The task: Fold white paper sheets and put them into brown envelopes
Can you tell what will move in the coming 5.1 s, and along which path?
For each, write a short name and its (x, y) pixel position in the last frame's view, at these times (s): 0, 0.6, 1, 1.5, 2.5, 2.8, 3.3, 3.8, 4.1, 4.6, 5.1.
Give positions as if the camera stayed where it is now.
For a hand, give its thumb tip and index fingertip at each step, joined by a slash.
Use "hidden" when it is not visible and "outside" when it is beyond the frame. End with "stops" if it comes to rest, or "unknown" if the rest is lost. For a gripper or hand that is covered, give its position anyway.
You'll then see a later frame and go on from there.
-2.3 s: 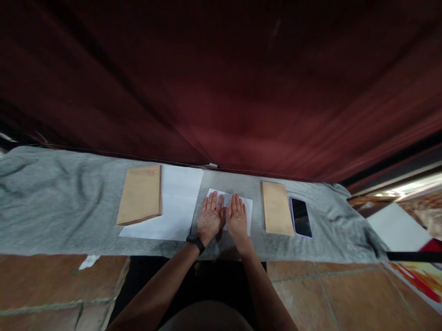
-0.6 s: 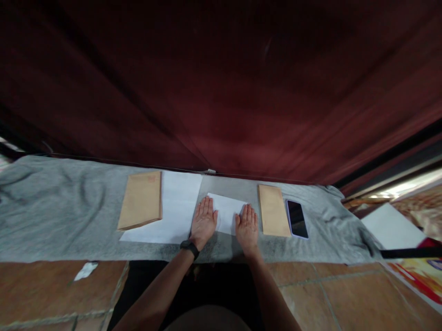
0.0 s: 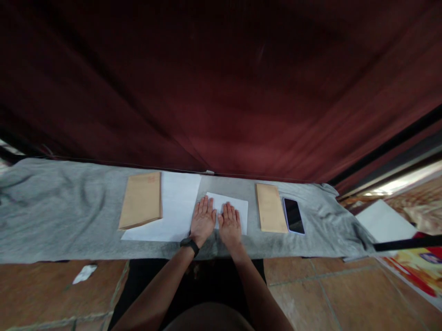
folded white paper sheet: (224, 214) (225, 214) (225, 213) (224, 213) (223, 213) (223, 214) (223, 213) (223, 214) (222, 214) (221, 201) (228, 217)
left hand: (214, 212)/(211, 199) (227, 215)/(226, 203) (226, 212)/(227, 201) (225, 210)/(223, 198) (227, 234)/(229, 219) (225, 239)/(227, 223) (225, 239)/(227, 223) (222, 240)/(222, 222) (222, 240)/(223, 222) (215, 239)/(216, 222) (198, 233)/(199, 220)
right hand: (220, 217)/(224, 206) (237, 220)/(244, 209) (238, 216)/(242, 207) (236, 212)/(244, 203) (236, 214)/(244, 204) (233, 213)/(240, 203) (231, 212)/(235, 202) (234, 209)/(239, 200) (216, 199)/(216, 193) (219, 185)/(218, 187) (246, 235)/(240, 230)

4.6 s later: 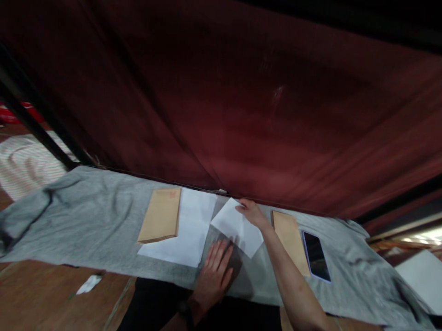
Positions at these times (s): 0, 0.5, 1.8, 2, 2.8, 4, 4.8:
folded white paper sheet: (238, 226) (244, 245) (243, 252) (243, 250) (240, 246) (240, 247) (240, 240)
left hand: (229, 269)/(233, 248) (213, 259)/(215, 243) (229, 250)/(226, 236) (225, 246)/(224, 233) (259, 248)/(262, 236) (225, 271)/(227, 270) (227, 241)/(222, 246)
right hand: (238, 208)/(236, 210) (263, 271)/(257, 263) (259, 283)/(251, 267) (260, 279)/(249, 266) (256, 283)/(246, 265) (256, 281)/(249, 273) (254, 247)/(255, 252)

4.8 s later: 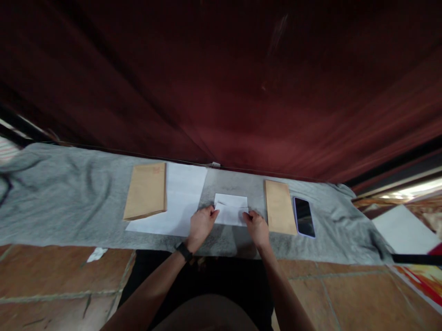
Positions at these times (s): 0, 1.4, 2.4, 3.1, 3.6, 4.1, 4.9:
left hand: (217, 212)/(213, 216) (217, 201)/(213, 202) (218, 204)/(216, 201) (227, 219)/(223, 204) (223, 218)/(222, 204) (231, 216)/(231, 202) (226, 220)/(233, 211)
right hand: (245, 215)/(246, 219) (234, 210)/(234, 202) (229, 214)/(232, 201) (242, 206)/(245, 195) (230, 216)/(230, 204) (237, 215)/(240, 202) (244, 212)/(244, 202)

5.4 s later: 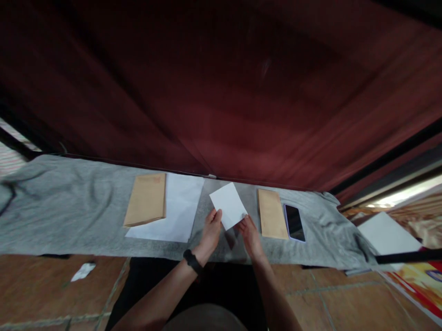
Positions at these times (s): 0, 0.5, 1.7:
folded white paper sheet: (229, 205) (229, 218) (226, 222)
right hand: (247, 218)/(241, 212) (242, 218)/(240, 218) (235, 229)/(237, 215)

